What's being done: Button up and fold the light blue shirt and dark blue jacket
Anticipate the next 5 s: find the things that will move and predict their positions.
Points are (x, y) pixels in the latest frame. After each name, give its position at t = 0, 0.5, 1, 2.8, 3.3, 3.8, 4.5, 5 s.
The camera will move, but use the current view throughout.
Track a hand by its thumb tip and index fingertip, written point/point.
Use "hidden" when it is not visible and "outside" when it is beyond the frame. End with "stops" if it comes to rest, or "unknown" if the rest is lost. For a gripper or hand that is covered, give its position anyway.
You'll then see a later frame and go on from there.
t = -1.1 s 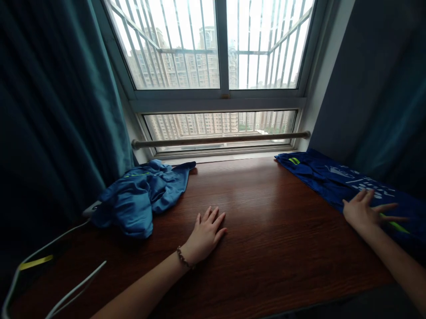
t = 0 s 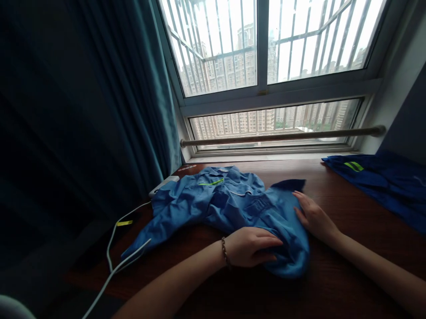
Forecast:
light blue shirt: (226, 208) (250, 222) (262, 217) hidden (267, 267) (256, 258) (262, 228) (262, 222)
left hand: (275, 262)/(284, 248) (227, 206)/(223, 199) (238, 214)/(246, 206) unknown
right hand: (296, 208)/(293, 194) (291, 221)/(286, 212) (328, 186)/(331, 189) unknown

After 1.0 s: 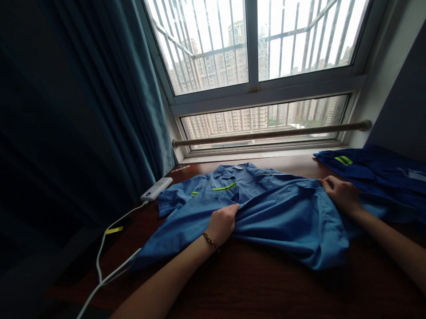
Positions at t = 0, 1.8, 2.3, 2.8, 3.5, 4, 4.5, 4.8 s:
light blue shirt: (256, 215) hidden (263, 266) (250, 260) (258, 226) (257, 220) stops

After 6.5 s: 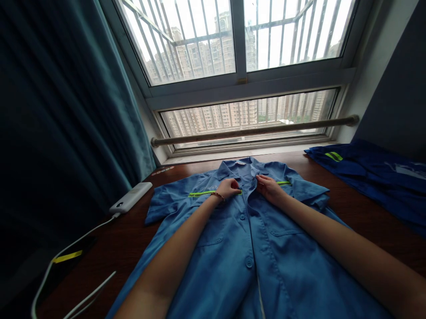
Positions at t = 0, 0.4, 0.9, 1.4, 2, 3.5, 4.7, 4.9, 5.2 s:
left hand: (242, 192)/(239, 189) (242, 184)/(240, 182) (243, 186)/(244, 181) (244, 184)/(243, 181) (247, 185)/(245, 183) (244, 186)/(240, 184) (242, 186)/(239, 183) (244, 185)/(241, 183) (246, 183)/(242, 185)
right hand: (257, 177)/(256, 178) (251, 179)/(249, 181) (250, 180)/(247, 181) (251, 180)/(247, 181) (249, 184)/(248, 182) (248, 185)/(249, 185) (247, 188)/(248, 187) stops

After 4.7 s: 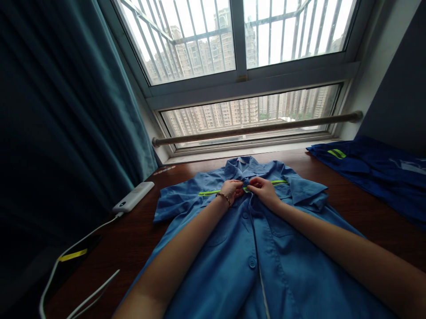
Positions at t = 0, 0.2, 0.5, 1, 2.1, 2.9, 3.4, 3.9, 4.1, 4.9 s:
light blue shirt: (253, 235) (253, 236) (253, 236) (253, 236) (251, 230) (249, 219) stops
left hand: (244, 184)/(241, 182) (245, 183)/(242, 182) (247, 182)/(244, 184) (243, 199)/(240, 185) (240, 193)/(245, 194) (243, 181)/(243, 174) (239, 185)/(243, 184) (242, 196)/(244, 190) (241, 193)/(241, 191) (243, 190)/(242, 187)
right hand: (248, 186)/(249, 185) (248, 187)/(248, 185) (248, 186)/(249, 186) (250, 183)/(254, 185) (250, 183)/(250, 187) (248, 187)/(242, 181) (237, 207)/(243, 203) (248, 201)/(242, 193) (246, 197)/(242, 190) (244, 186)/(244, 185)

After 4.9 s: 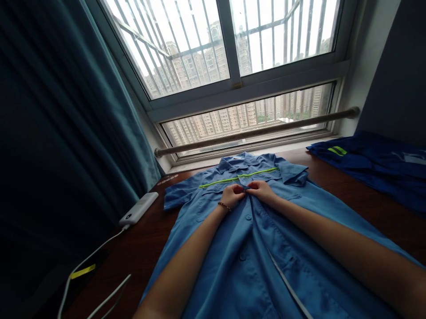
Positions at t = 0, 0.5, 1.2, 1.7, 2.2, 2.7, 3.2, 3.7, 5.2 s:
left hand: (246, 194)/(245, 191) (244, 189)/(240, 187) (245, 187)/(243, 190) (239, 186)/(236, 188) unknown

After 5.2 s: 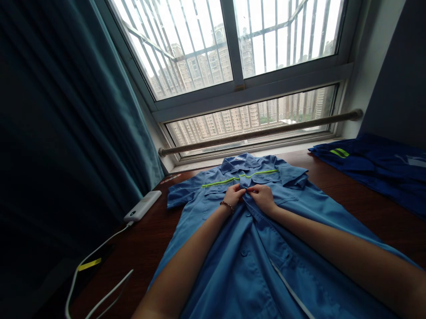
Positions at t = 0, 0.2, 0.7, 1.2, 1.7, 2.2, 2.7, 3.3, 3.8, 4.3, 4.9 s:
right hand: (249, 190)/(246, 190) (249, 190)/(245, 189) (247, 189)/(246, 188) (247, 194)/(250, 189) (246, 197)/(248, 198) (261, 181)/(263, 185) (256, 194)/(257, 193) (262, 190)/(260, 192) (255, 203)/(252, 200) (258, 202)/(253, 200) (255, 200)/(256, 199)

